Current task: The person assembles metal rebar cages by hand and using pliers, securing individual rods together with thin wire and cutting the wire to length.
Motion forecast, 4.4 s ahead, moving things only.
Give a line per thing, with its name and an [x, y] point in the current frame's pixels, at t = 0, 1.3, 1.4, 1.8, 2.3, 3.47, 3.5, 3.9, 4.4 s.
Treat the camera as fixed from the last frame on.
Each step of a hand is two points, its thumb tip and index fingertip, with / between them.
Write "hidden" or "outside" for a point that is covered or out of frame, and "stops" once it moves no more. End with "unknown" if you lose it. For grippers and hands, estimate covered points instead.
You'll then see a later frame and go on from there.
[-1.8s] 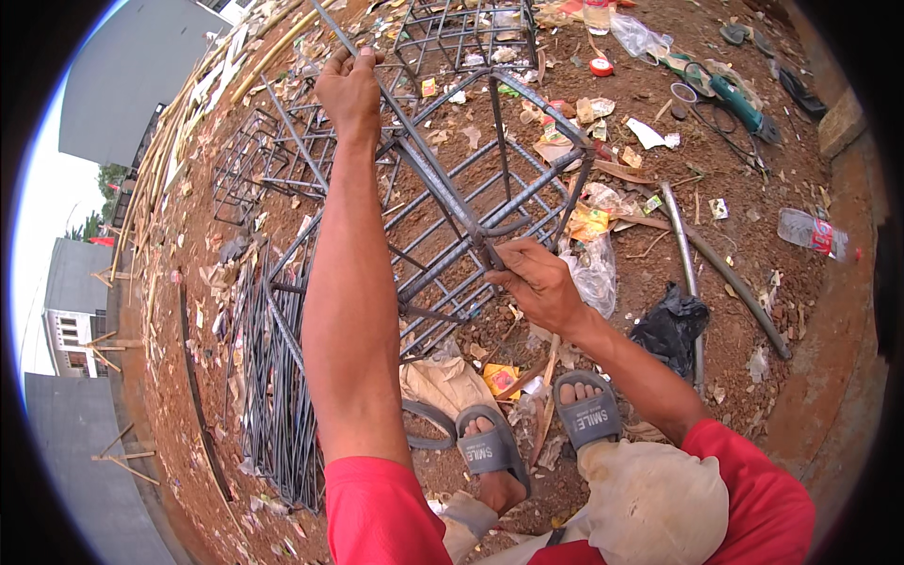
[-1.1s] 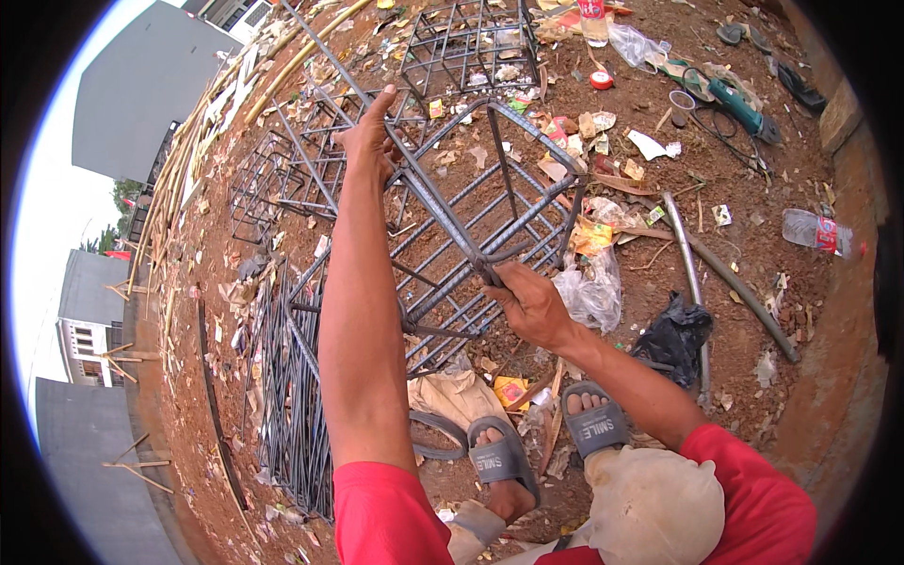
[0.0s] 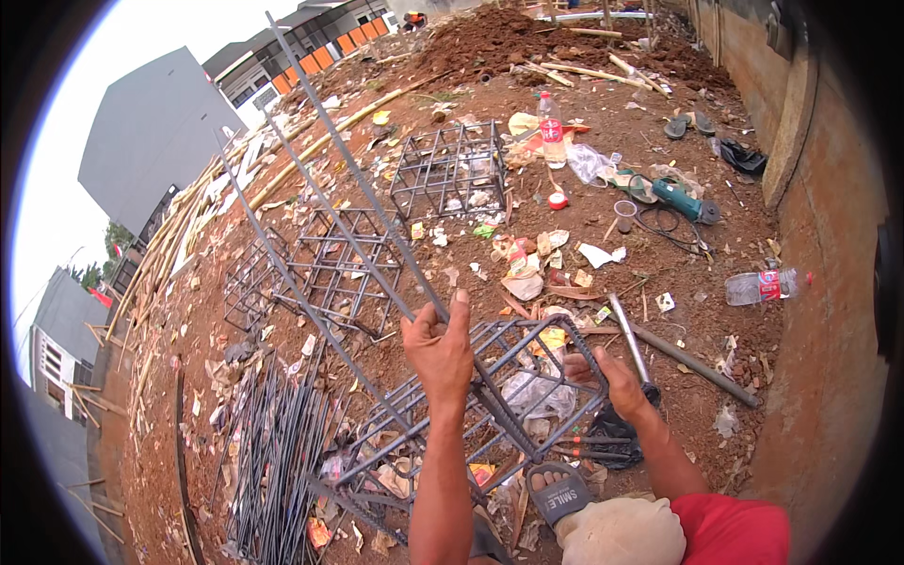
rebar cage with long protruding rods: [473, 388] [496, 401] [487, 400] [477, 381] [473, 365] [451, 343] stops
left hand: [454, 294]/[455, 320] [482, 317]/[425, 302] [471, 305]/[412, 292] [445, 266]/[396, 262] [435, 249]/[394, 254] [418, 231]/[383, 246] stops
right hand: [603, 347]/[575, 358] [613, 373]/[593, 395] [610, 366]/[594, 381] [652, 340]/[651, 328] [594, 422]/[584, 392] outside/[484, 550] outside/[483, 547] [497, 521]/[496, 494] [516, 495]/[517, 472]

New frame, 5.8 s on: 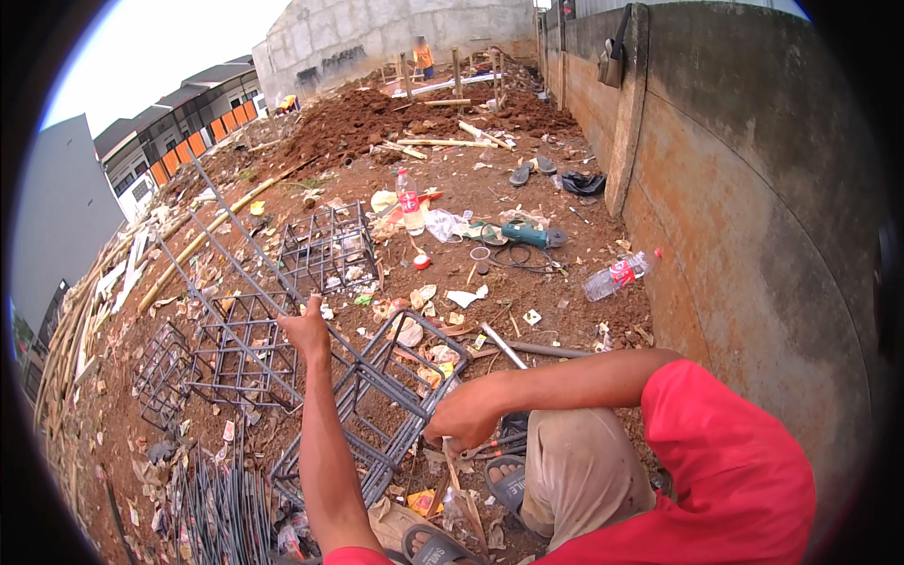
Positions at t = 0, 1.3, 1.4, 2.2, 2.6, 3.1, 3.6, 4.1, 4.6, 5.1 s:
right hand: [458, 454]/[453, 442] [462, 452]/[449, 441] [462, 452]/[453, 440] [459, 449]/[447, 436] [460, 446]/[453, 435] [437, 402]/[416, 352] [465, 162]/[518, 126] [457, 197]/[513, 151] [448, 214]/[506, 162] [452, 213]/[508, 162]

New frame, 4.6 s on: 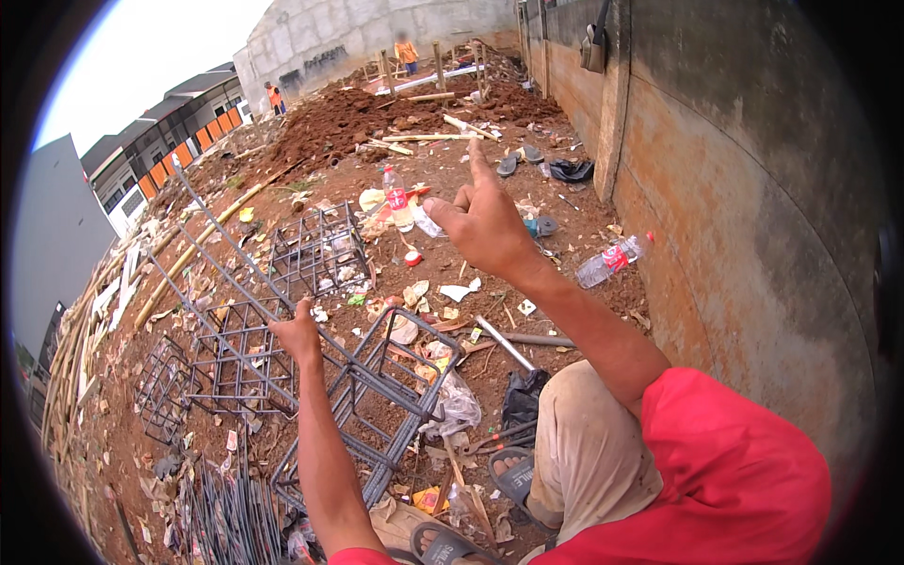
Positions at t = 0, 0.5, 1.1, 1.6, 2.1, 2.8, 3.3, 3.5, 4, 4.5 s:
right hand: [431, 210]/[488, 153] [435, 209]/[490, 153] [433, 211]/[484, 157] [423, 227]/[464, 162] [422, 228]/[461, 162] [466, 166]/[517, 134] [424, 214]/[463, 140] [408, 246]/[428, 153] [413, 241]/[437, 167] [418, 240]/[449, 160]

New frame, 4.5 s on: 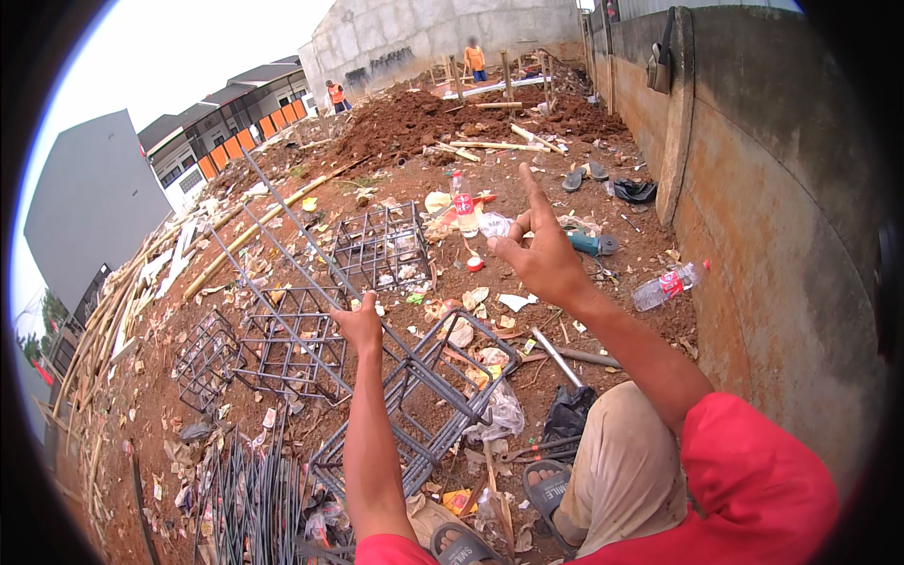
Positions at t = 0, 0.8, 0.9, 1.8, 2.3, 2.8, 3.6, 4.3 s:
right hand: [495, 246]/[529, 172] [497, 237]/[536, 168] [500, 233]/[538, 166] [510, 226]/[551, 169] [510, 221]/[551, 169] [518, 220]/[558, 172] [587, 122]/[621, 101] [426, 124]/[451, 94]

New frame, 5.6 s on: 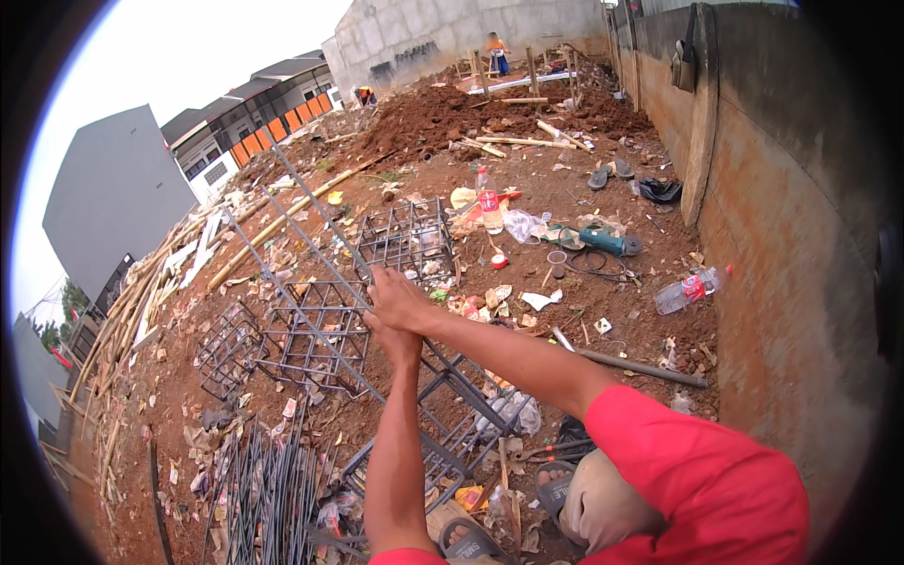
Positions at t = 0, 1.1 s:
left hand: [405, 299]/[367, 296] [406, 302]/[384, 310]

